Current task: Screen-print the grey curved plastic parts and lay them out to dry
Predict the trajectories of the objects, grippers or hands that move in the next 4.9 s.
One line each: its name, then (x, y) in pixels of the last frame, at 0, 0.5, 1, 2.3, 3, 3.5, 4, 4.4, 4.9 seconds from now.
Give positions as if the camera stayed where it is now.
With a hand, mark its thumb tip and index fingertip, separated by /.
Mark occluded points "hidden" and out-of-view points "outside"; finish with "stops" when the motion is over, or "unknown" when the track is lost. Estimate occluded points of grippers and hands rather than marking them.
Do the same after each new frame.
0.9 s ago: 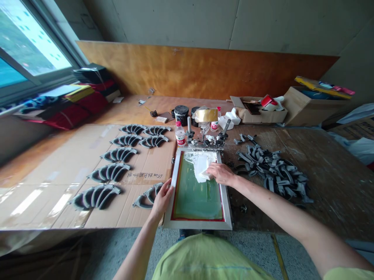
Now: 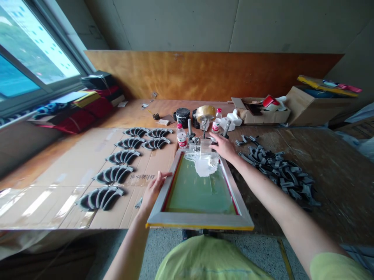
screen-printing frame with green mesh: (200, 187) (201, 139) (201, 139) (200, 192) (200, 191) (200, 192) (204, 155) (204, 139) (204, 139)
small squeegee: (206, 146) (206, 146) (206, 146) (206, 146) (212, 170) (207, 159) (208, 139) stops
grey curved plastic part: hidden (208, 173) (136, 217) (137, 206) stops
grey curved plastic part: hidden hidden (238, 174) hidden hidden hidden (210, 174) (206, 176) (132, 222)
left hand: (162, 173)/(171, 173) (175, 160)/(181, 164) (139, 210)/(148, 214) (167, 183)/(170, 179) (174, 190)/(174, 186) (174, 190)/(173, 185) (158, 146)/(168, 147) (189, 178)/(192, 181) (133, 220)/(142, 219)
right hand: (213, 146)/(212, 136) (212, 178)/(211, 176) (242, 174)/(237, 172) (225, 161)/(222, 154) (216, 173)/(213, 177) (208, 166)/(203, 160) (224, 163)/(225, 163) (208, 184)/(208, 183) (238, 164)/(239, 166)

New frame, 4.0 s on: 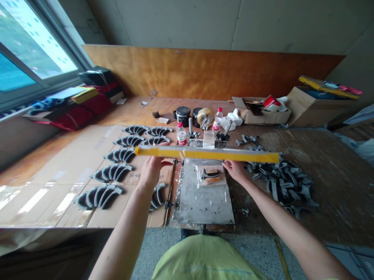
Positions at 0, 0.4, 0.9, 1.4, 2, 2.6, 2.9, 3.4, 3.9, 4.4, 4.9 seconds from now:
screen-printing frame with green mesh: (206, 155) (206, 139) (206, 139) (206, 139) (206, 156) (200, 190) (200, 191) (200, 191) (207, 146) (217, 136) (217, 136)
small squeegee: (209, 138) (209, 138) (209, 138) (209, 138) (209, 138) (206, 163) (211, 170) (207, 157) (210, 136) hidden hidden
grey curved plastic part: (210, 173) (206, 175) (130, 221) (134, 211) stops
grey curved plastic part: hidden hidden (240, 165) (214, 172) (209, 174) hidden hidden hidden (210, 174) (191, 192) (126, 229)
left hand: (158, 146)/(168, 146) (189, 177)/(192, 180) (132, 219)/(141, 218) (138, 206)/(135, 218) (155, 147)/(168, 154) (174, 189)/(171, 182) (174, 189)/(172, 182) (174, 188)/(171, 181) (159, 141)/(168, 146) (191, 186)/(195, 192) (124, 225)/(134, 229)
right hand: (224, 163)/(225, 163) (208, 184)/(208, 183) (238, 164)/(238, 166) (220, 174)/(217, 171) (221, 173)/(215, 168) (211, 166)/(208, 167) (216, 173)/(213, 176) (209, 163)/(204, 153) (222, 165)/(224, 166) (201, 193)/(199, 192) unknown

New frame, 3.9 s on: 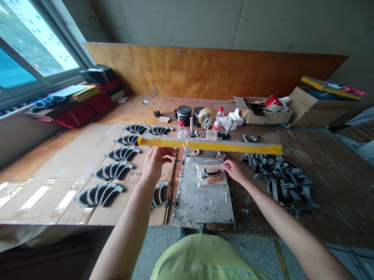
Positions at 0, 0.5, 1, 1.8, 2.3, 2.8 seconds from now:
screen-printing frame with green mesh: (207, 145) (215, 139) stops
row of nested grey curved parts: (156, 194) (156, 194) (156, 194) (156, 194) (156, 194) (147, 196)
grey curved plastic part: (210, 173) (191, 191) (126, 226) (131, 219) (126, 213) (127, 211)
left hand: (160, 140)/(169, 145) (192, 185)/(196, 191) (125, 223)/(135, 226) (127, 219)/(138, 226) (126, 212)/(127, 220) (163, 195)/(153, 196)
right hand: (223, 165)/(224, 165) (202, 193)/(200, 192) unknown

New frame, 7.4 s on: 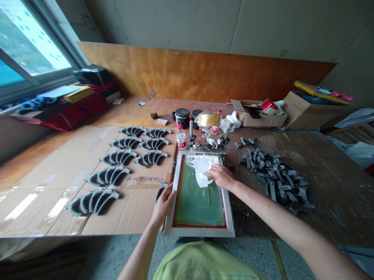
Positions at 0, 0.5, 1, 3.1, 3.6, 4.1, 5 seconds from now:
screen-printing frame with green mesh: (200, 194) (200, 195) (203, 182) (207, 142) (200, 195) (199, 194) (206, 165)
small squeegee: (209, 173) (211, 181) (208, 146) hidden (207, 154) (215, 174) (209, 145)
left hand: (175, 191)/(173, 185) (175, 190)/(173, 185) (160, 166)/(170, 169) (156, 139)/(167, 155) (176, 190)/(171, 182) (175, 191)/(172, 185) (160, 153)/(170, 155)
right hand: (216, 174)/(210, 177) (215, 179)/(208, 179) (225, 152)/(224, 148) (213, 183)/(206, 178) (211, 158)/(208, 149) (219, 175)/(215, 179) (227, 155)/(227, 153)

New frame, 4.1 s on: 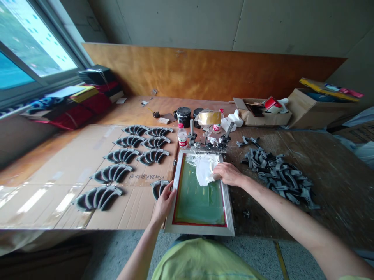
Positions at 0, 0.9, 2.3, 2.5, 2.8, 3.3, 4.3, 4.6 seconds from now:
screen-printing frame with green mesh: (200, 193) (206, 163) (205, 142) (205, 142) (205, 142) (203, 185) (201, 193) (201, 194)
small squeegee: (215, 173) (209, 144) (209, 144) (209, 144) (209, 144) (209, 144) (207, 175) (207, 155)
grey curved plastic part: hidden hidden (242, 171) (214, 172) (210, 176) hidden hidden hidden
left hand: (175, 189)/(173, 183) (159, 152)/(170, 154) unknown
right hand: (219, 174)/(215, 178) (228, 154)/(228, 152) (236, 171)/(238, 163) (212, 170)/(217, 171) (210, 176)/(213, 169) (230, 162)/(228, 160) (214, 176)/(208, 177) (207, 159)/(202, 147)

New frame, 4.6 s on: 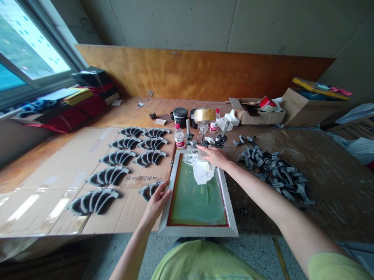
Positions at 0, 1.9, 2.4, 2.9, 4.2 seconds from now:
screen-printing frame with green mesh: (199, 194) (198, 141) (197, 191) (198, 194) (202, 151)
small squeegee: (203, 155) hidden (204, 150) (205, 160) (209, 138)
left hand: (171, 189)/(169, 182) (152, 143)/(159, 149) (167, 186)/(168, 181) (172, 191)/(169, 185) (157, 145)/(166, 149)
right hand: (204, 159)/(199, 147) (204, 180)/(204, 179) (219, 155)/(218, 145) (206, 163)/(205, 163) (223, 160)/(223, 158)

